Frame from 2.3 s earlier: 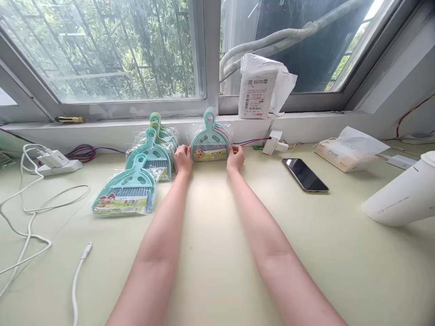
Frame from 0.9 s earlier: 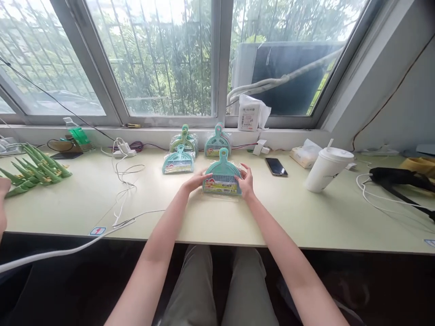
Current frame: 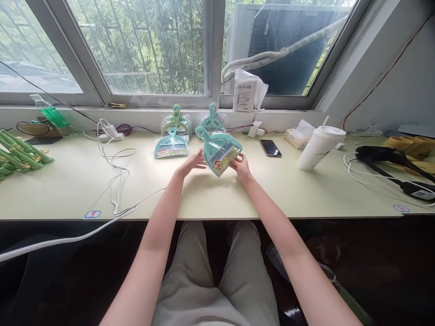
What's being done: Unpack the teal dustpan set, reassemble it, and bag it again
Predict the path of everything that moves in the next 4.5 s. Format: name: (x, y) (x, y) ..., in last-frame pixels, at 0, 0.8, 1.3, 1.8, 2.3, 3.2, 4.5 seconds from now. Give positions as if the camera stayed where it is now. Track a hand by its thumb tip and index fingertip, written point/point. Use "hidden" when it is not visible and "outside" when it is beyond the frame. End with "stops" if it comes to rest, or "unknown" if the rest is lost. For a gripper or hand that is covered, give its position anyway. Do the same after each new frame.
teal dustpan: (220, 149) (223, 151) (211, 157) (227, 166) (216, 165) (211, 168) (237, 171)
small teal hand brush: (218, 148) (222, 149) (211, 159) (224, 167) (243, 159) (248, 166) (235, 171)
colorful paper label card: (225, 160) (229, 157) (252, 156) (276, 167) stops
clear plastic bag: (217, 149) (172, 152) stops
left hand: (205, 151)/(210, 157) (187, 144)/(186, 142) (198, 152)/(202, 152) (218, 158)/(220, 162) (205, 159)/(207, 163) (198, 159)/(196, 163) (212, 168)/(217, 168)
right hand: (229, 158)/(236, 155) (232, 158)/(237, 154) (253, 154)/(240, 159) (226, 158)/(226, 161) (246, 148)/(238, 155) (245, 162)/(246, 161) (226, 169)/(225, 168)

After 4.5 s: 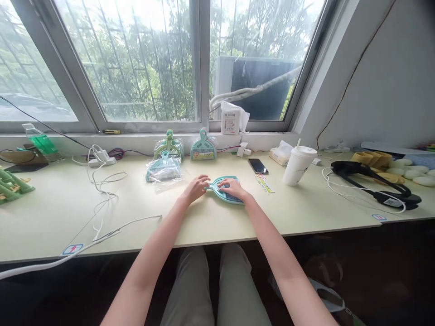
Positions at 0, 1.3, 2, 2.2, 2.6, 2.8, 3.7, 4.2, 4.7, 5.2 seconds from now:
teal dustpan: (229, 190) (213, 183) (198, 175) (200, 176) (201, 177) (202, 177) (209, 175) stops
small teal hand brush: (228, 190) (213, 185) (198, 177) (199, 178) (202, 179) (202, 179) (207, 174) stops
colorful paper label card: (264, 184) (264, 184) (219, 188) (230, 184) (229, 184) (230, 183) (215, 179) stops
left hand: (205, 188)/(210, 188) (209, 185)/(208, 181) (193, 176)/(190, 173) (195, 178)/(192, 174) (197, 179)/(194, 174) (198, 179)/(195, 174) (206, 176)/(205, 172) unknown
right hand: (218, 189)/(217, 187) (246, 173)/(243, 167) (221, 187)/(223, 178) (231, 181)/(231, 176) (226, 185)/(226, 180) (226, 185)/(225, 183) (210, 182)/(214, 172) (209, 181)/(213, 176) (217, 178)/(218, 177) (217, 180)/(217, 178)

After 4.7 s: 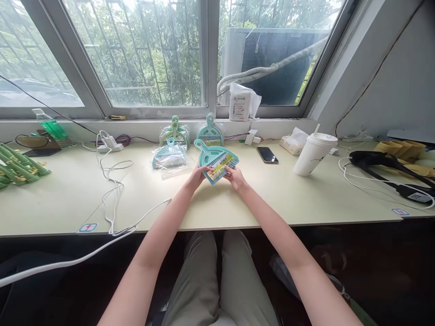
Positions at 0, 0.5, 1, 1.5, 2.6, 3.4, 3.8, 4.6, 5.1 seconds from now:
teal dustpan: (216, 161) (216, 161) (217, 161) (220, 161) (214, 172) (224, 156) (221, 154) (223, 154) (217, 164)
small teal hand brush: (215, 159) (215, 159) (215, 159) (218, 160) (213, 170) (223, 154) (220, 152) (222, 151) (216, 162)
clear plastic bag: (172, 162) (172, 162) (172, 162) (177, 164) (189, 161) (212, 147) (217, 147) (213, 145) (214, 161)
left hand: (210, 168)/(211, 158) (211, 166)/(210, 159) (210, 166)/(211, 159) (199, 172)/(199, 174) (191, 167)/(199, 156) (211, 162)/(214, 160) (205, 158)/(211, 158) (196, 152)/(194, 147) (212, 167)/(213, 168)

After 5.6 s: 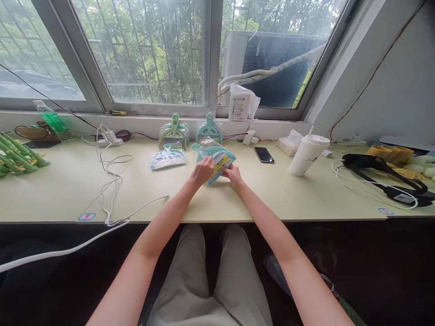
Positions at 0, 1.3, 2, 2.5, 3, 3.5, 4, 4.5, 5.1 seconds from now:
teal dustpan: (216, 161) (212, 164) (211, 163) (217, 156) (219, 152) (224, 151) (214, 153) (211, 157) (214, 162)
small teal hand brush: (215, 159) (211, 162) (210, 161) (215, 155) (218, 151) (222, 149) (214, 151) (211, 155) (214, 160)
clear plastic bag: (214, 157) (211, 160) (211, 159) (217, 155) (218, 151) (224, 151) (215, 155) (211, 159) (214, 164)
left hand: (218, 166)/(218, 167) (218, 167)/(224, 156) (224, 172)/(234, 164) (218, 166)/(224, 158) (210, 154)/(211, 152) (218, 162)/(215, 157) (208, 162)/(206, 154) unknown
right hand: (219, 167)/(221, 166) (216, 167)/(219, 167) (218, 166)/(219, 165) (221, 162)/(224, 163) (225, 160)/(227, 161) (229, 160)/(230, 159) (231, 160)/(228, 163) (228, 163)/(225, 161) (228, 165)/(228, 164)

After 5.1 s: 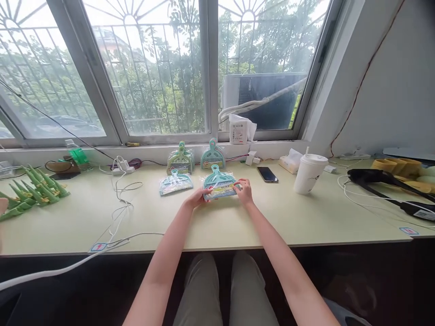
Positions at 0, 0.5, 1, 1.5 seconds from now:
teal dustpan: (220, 184) (230, 179) (226, 176) (223, 180)
small teal hand brush: (219, 182) (230, 177) (226, 174) (224, 178)
colorful paper label card: (221, 192) (229, 184) (225, 185) (223, 188)
clear plastic bag: (220, 186) (230, 180) (226, 177) (223, 182)
left hand: (214, 190)/(216, 188) (221, 193)/(216, 175) (213, 184)/(206, 174) (209, 188)/(210, 187)
right hand: (233, 186)/(233, 185) (239, 184)/(241, 183) (237, 181)/(241, 180) (236, 185)/(233, 182)

